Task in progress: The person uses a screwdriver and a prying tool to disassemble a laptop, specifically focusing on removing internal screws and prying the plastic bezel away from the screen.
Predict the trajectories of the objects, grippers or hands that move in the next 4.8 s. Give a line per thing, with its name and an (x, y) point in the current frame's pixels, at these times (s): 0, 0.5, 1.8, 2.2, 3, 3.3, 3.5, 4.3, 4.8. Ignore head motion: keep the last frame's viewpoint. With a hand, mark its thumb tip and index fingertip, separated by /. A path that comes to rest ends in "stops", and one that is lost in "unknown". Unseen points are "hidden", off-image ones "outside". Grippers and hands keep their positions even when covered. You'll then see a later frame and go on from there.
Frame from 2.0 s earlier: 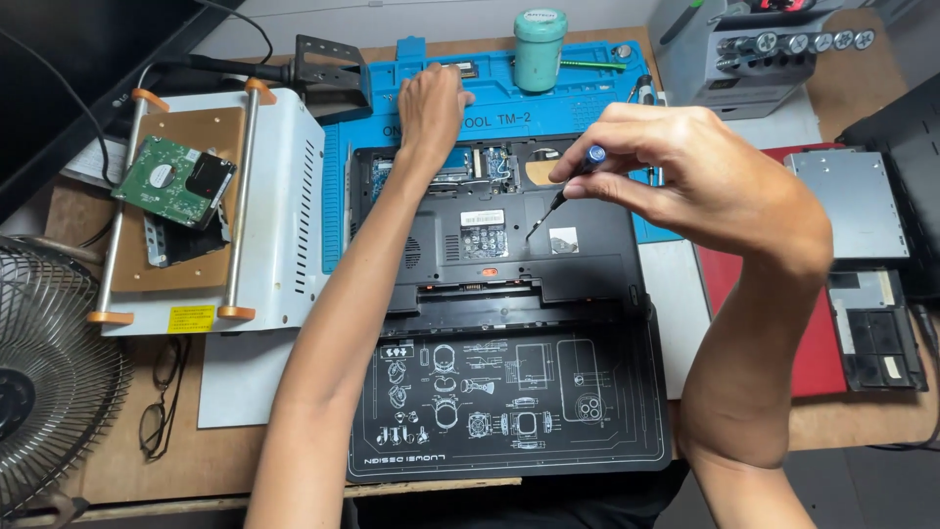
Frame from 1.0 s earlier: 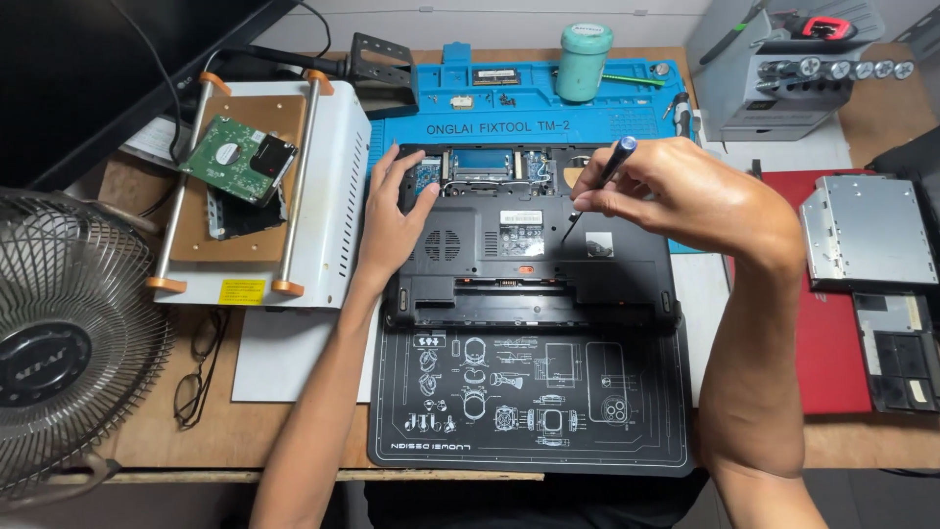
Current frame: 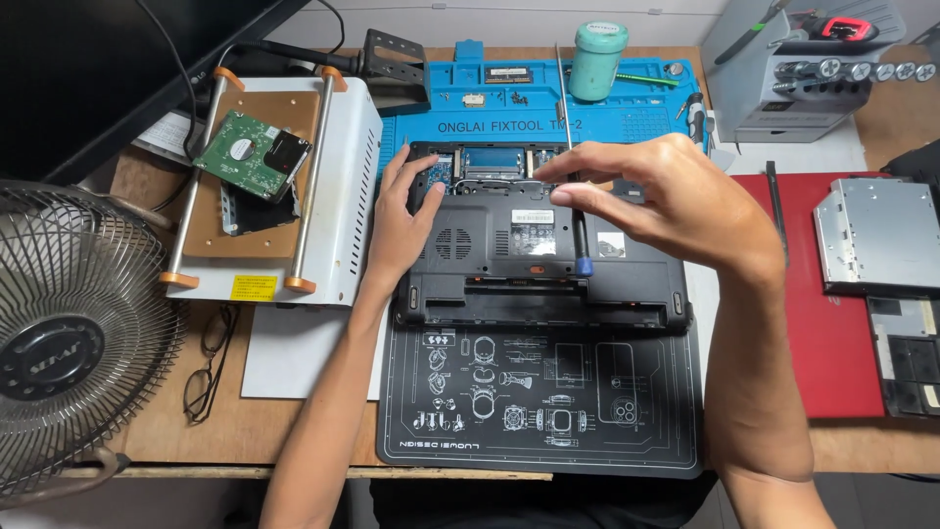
black screwdriver with blue cap: (573, 169) (557, 214) (768, 252) (773, 280) stops
left hand: (440, 184)/(439, 159) (442, 175)/(441, 153) (438, 184)/(440, 160) (427, 187)/(416, 161) (441, 201)/(403, 190) (432, 196)/(404, 190) (412, 177)/(398, 160) (406, 146)/(409, 139) (407, 146)/(407, 136)
right hand: (559, 197)/(540, 182) (574, 238)/(557, 202) (762, 245)/(773, 245) (670, 232)/(688, 225) (651, 229)/(677, 233) (655, 233)/(678, 233) stops

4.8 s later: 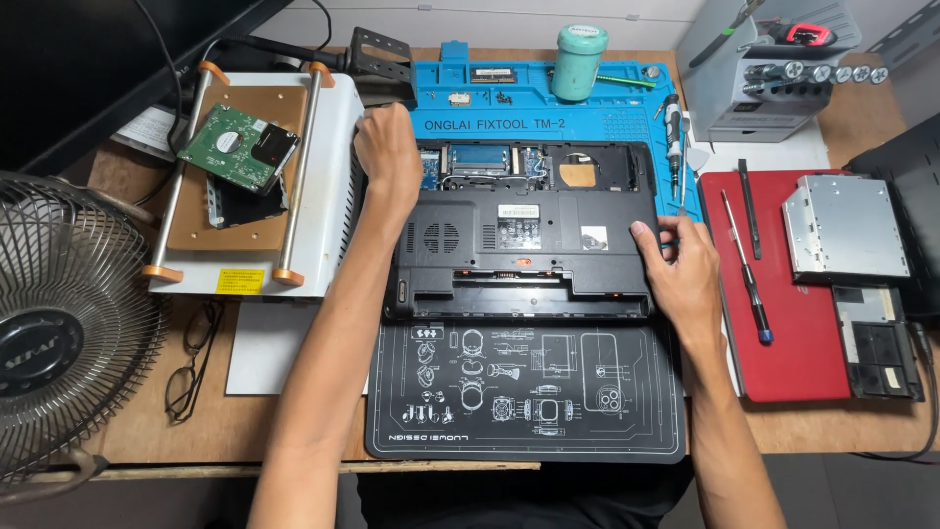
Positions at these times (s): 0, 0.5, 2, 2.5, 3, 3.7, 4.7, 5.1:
laptop with mint green palm rest and black underside: (524, 232) (524, 230) (578, 142) (576, 153) (581, 147) (579, 148) (586, 158) (554, 170)
left hand: (392, 144)/(392, 134) (414, 171)/(396, 145) (391, 131)/(347, 104) (399, 160)/(367, 138) (408, 150)/(446, 101) (553, 150)/(572, 126) (554, 204)/(562, 181) (557, 275)/(552, 259)
right hand: (639, 227)/(657, 225) (639, 224)/(660, 226) (671, 204)/(709, 176) (662, 191)/(700, 164) (661, 190)/(698, 159) (799, 210)/(765, 134) (820, 106)/(777, 129) (820, 49)/(766, 58)

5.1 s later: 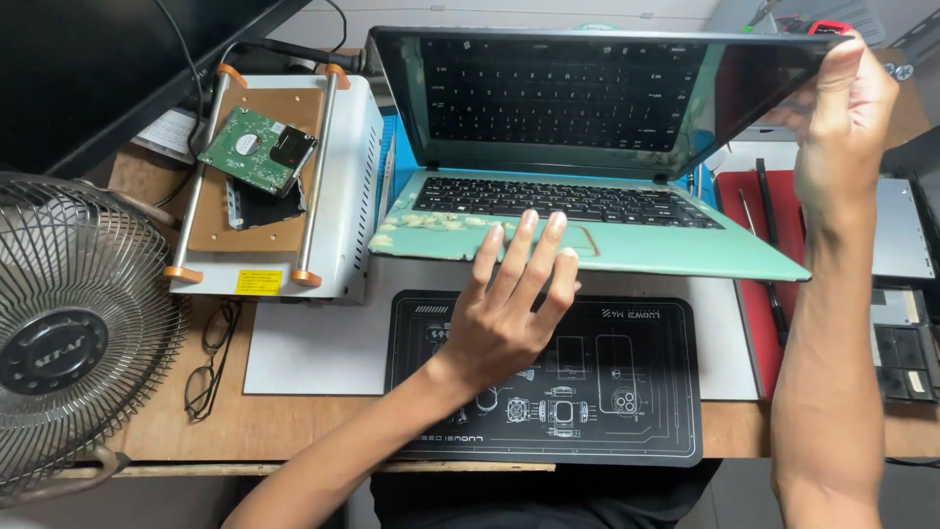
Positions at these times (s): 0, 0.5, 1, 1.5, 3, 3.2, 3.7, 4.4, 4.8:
laptop with mint green palm rest and black underside: (573, 169) (555, 184) (550, 192) stops
left hand: (577, 274)/(571, 259) (552, 347)/(551, 342) (538, 375)/(539, 369) (536, 372)/(536, 372) (532, 239)/(517, 214) (533, 239)/(519, 214) stops
right hand: (847, 44)/(788, 54) outside/(767, 19) outside/(742, 2) (771, 5)/(751, 2) (715, 145)/(711, 154) (717, 142)/(712, 154) (712, 138)/(703, 140) (721, 157)/(712, 163) (712, 157)/(714, 167)

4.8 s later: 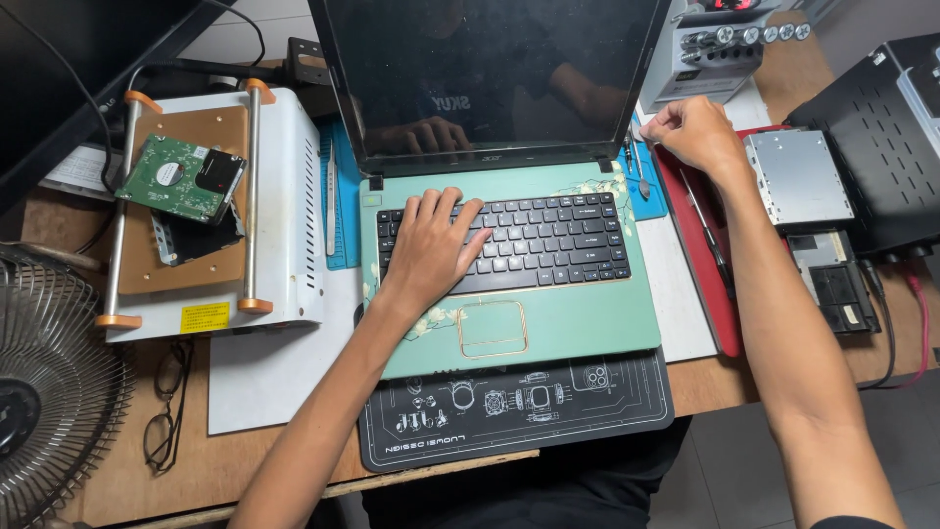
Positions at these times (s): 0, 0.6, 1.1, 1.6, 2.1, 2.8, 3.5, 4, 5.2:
thin metal prying tool: hidden hidden hidden hidden hidden hidden (595, 155) (550, 173) (484, 177)
left hand: (488, 231)/(476, 207) (485, 231)/(475, 209) (486, 231)/(476, 208) (487, 230)/(475, 205) (487, 229)/(475, 205) (488, 230)/(478, 205) (484, 228)/(476, 206) (417, 224)/(417, 210) (413, 232)/(419, 219)
right hand: (648, 128)/(651, 138) (654, 132)/(650, 127) (656, 133)/(658, 123) (639, 139)/(653, 129) (672, 122)/(670, 134) (720, 69)/(719, 78) (605, 160)/(594, 151) (550, 164)/(534, 157) (469, 187)/(467, 181)

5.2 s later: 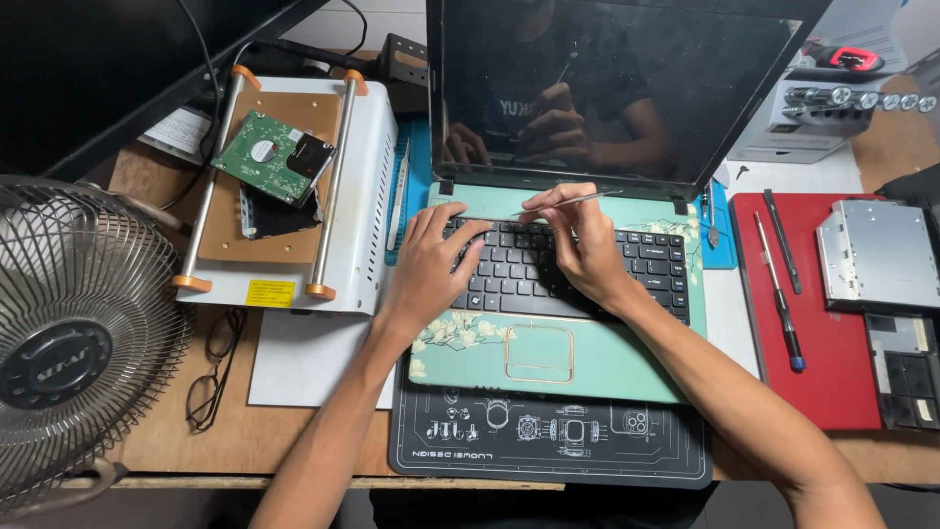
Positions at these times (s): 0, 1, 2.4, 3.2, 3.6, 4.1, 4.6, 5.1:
thin metal prying tool: (566, 201) (567, 203) (510, 276) (555, 207) (584, 202) (566, 220) (553, 218) (528, 237)
right hand: (547, 208)/(548, 203) (544, 211)/(551, 204) (512, 256)/(503, 264) (552, 233)/(557, 208) (581, 218)/(555, 203) (553, 215)/(543, 211) (545, 218)/(542, 217) (532, 244)/(522, 245)

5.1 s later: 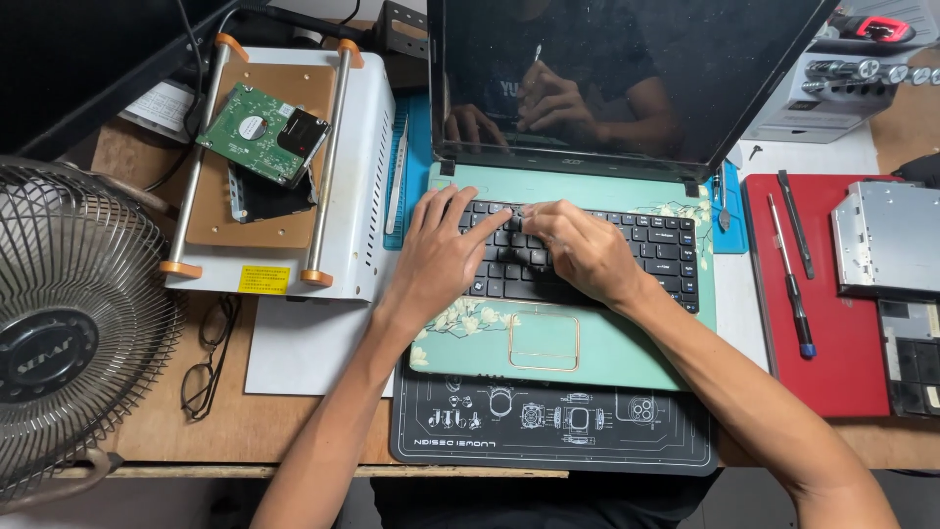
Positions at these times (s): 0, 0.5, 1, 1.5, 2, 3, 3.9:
thin metal prying tool: (535, 220) (519, 260) (516, 259) (553, 200) (566, 209) (527, 269) (514, 274)
right hand: (539, 228)/(529, 229) (526, 244)/(509, 249) (521, 244)/(506, 250) (542, 204)/(530, 208) (550, 207)/(543, 204) (525, 249)/(514, 256) (517, 256)/(512, 268)

